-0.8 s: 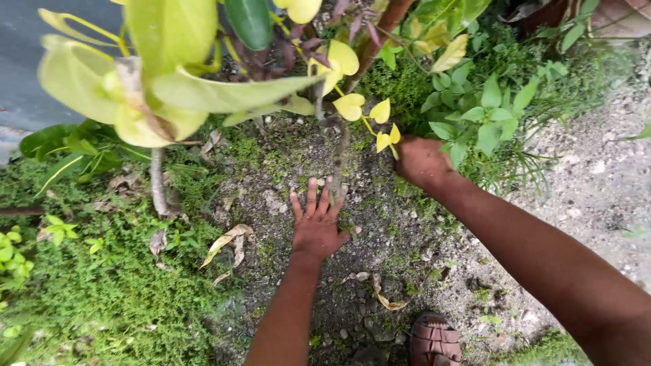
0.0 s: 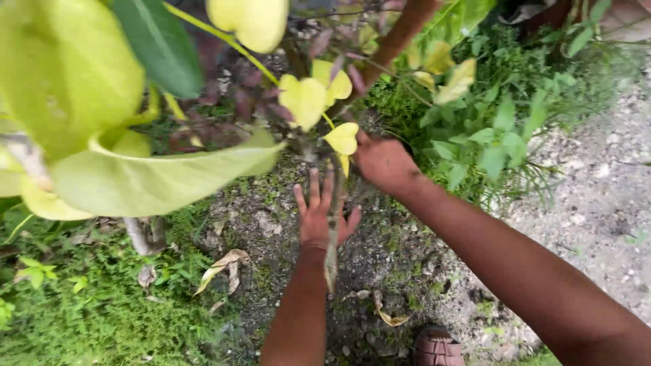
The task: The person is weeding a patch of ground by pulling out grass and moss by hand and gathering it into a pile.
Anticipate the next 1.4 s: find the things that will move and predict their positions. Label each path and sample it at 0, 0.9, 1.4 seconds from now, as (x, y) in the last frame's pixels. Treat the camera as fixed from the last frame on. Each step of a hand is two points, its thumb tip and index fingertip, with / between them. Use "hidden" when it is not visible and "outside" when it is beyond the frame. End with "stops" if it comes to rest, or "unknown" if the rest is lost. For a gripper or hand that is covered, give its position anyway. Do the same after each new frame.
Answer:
clump of green moss and grass: (372, 134) (374, 165) (375, 166)
right hand: (359, 159)/(356, 147) (364, 183)/(370, 170) (375, 185)/(380, 175)

